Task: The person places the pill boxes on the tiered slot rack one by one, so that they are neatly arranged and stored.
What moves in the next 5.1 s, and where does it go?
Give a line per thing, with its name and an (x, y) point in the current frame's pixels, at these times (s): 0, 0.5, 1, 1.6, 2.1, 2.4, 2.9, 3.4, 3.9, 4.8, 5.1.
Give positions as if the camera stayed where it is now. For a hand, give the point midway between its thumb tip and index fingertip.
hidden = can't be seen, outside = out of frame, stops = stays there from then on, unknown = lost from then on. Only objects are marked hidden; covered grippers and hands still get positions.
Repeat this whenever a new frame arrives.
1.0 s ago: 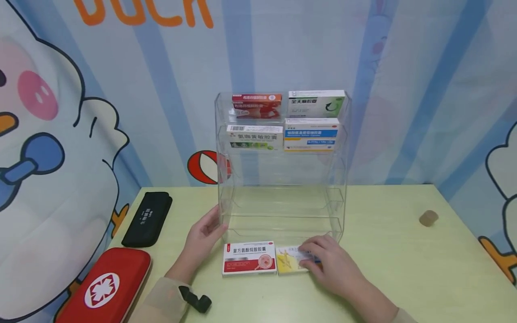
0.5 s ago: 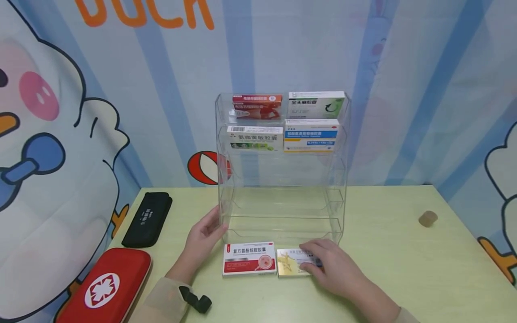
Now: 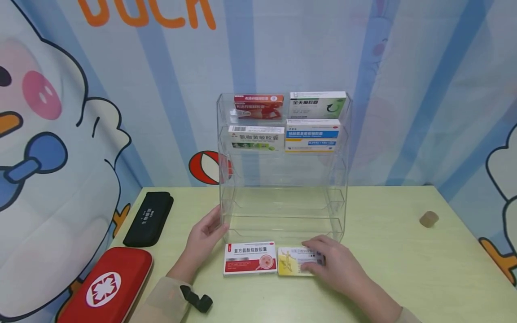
yellow and white pill box: (301, 261) (301, 261) (297, 240) (283, 186) (270, 166) (265, 166) (256, 169) stops
right hand: (298, 248) (302, 249) (303, 231) (292, 184) (277, 166) (270, 165) (261, 168) (263, 171) (263, 177) (249, 226) (249, 238)

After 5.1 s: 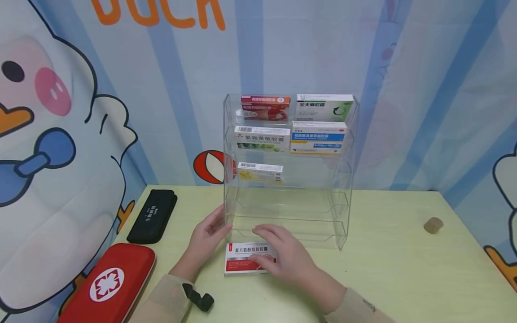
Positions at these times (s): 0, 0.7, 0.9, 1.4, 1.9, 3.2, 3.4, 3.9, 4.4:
red and white pill box: (251, 258) (251, 258) (250, 262) (250, 267) (253, 269) (314, 168) (317, 160) (318, 161) (316, 167)
right hand: (252, 238) (258, 251) (257, 252) (255, 256) (263, 253) (329, 167) (332, 160) (329, 159) (327, 164)

